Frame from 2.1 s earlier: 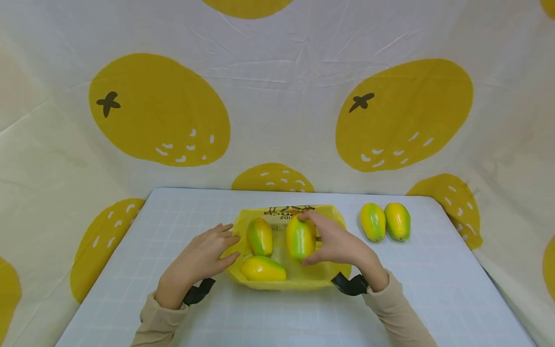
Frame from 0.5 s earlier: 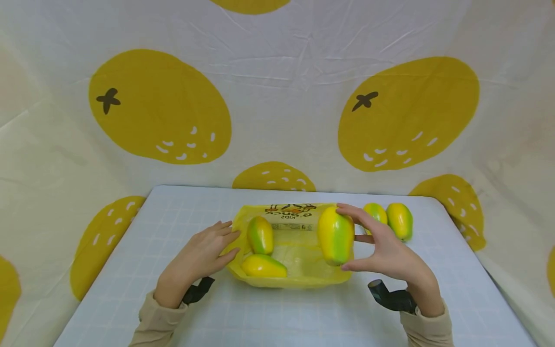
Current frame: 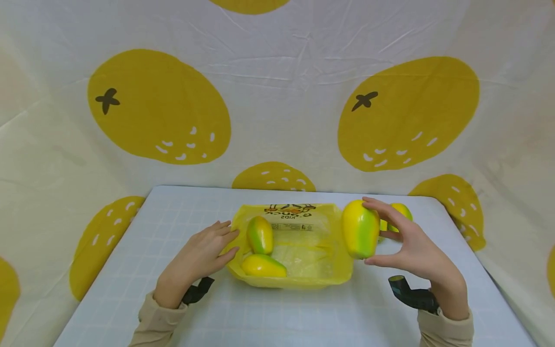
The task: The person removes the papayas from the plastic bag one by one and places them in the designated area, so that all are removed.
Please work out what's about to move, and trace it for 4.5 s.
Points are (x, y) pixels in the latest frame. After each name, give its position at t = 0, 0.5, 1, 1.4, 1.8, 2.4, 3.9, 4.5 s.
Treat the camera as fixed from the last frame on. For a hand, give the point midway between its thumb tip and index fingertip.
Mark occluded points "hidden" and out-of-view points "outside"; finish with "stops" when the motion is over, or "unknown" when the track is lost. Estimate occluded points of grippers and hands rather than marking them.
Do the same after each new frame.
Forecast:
yellow-green papaya: (360, 229) (377, 224) (393, 220) (408, 216) (424, 216) (428, 218) (426, 220) (423, 222)
right hand: (365, 235) (382, 230) (400, 226) (412, 222) (424, 221) (426, 221) (428, 220) (422, 224)

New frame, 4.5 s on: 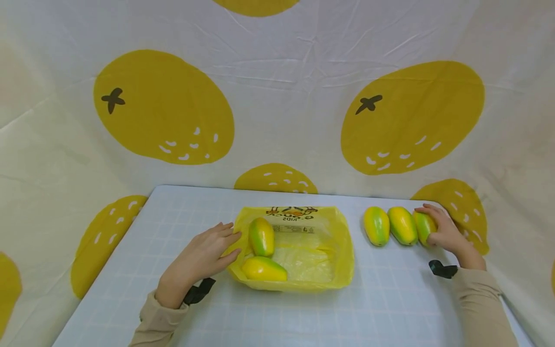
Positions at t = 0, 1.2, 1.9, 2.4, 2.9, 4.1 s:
right hand: (425, 229) (428, 230) (423, 217) (410, 208) (388, 202) (300, 219)

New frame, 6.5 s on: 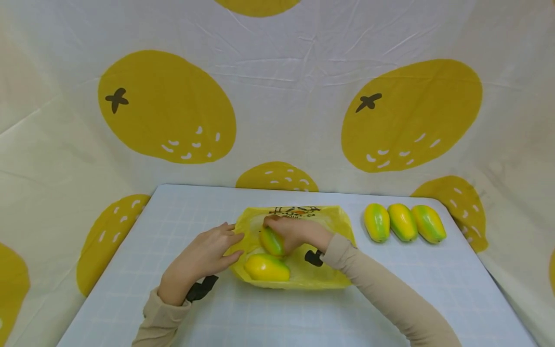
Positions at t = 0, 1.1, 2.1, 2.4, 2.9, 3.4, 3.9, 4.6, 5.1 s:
yellow-green papaya: (272, 240) (293, 244) (320, 242) (346, 237) (378, 236) (402, 243) (398, 256) (393, 264) (392, 262)
right hand: (271, 243) (292, 244) (326, 247) (354, 243) (387, 243) (411, 248) (406, 260) (398, 268) (398, 266)

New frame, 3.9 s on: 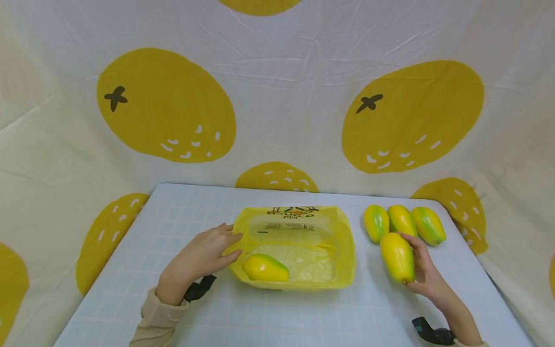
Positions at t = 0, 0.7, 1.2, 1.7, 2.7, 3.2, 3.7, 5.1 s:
right hand: (405, 262) (398, 270) (398, 268) (397, 268) (397, 266) (397, 265) (389, 262) (388, 259)

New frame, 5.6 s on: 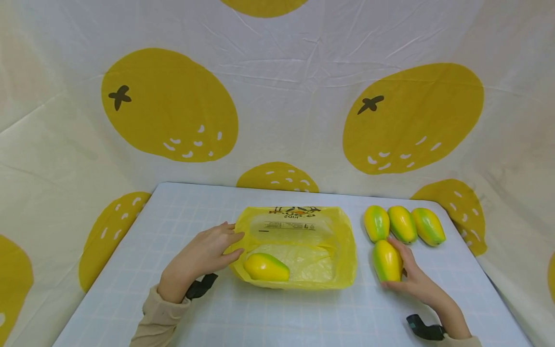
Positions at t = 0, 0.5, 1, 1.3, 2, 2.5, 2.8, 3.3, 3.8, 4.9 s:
right hand: (386, 261) (386, 260) (388, 260) (389, 260) (390, 247) (376, 236) (362, 229) (327, 223) (283, 239) (261, 271)

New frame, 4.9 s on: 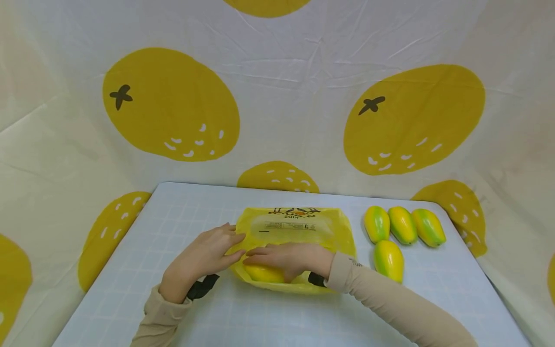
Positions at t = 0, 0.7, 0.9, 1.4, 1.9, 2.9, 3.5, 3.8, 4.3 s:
yellow-green papaya: (265, 270) (265, 268) (266, 265) (275, 246) (286, 243) (344, 242) (405, 229) (420, 229) (423, 242)
right hand: (261, 271) (262, 269) (264, 265) (273, 250) (287, 247) (349, 248) (413, 236) (427, 235) (424, 244)

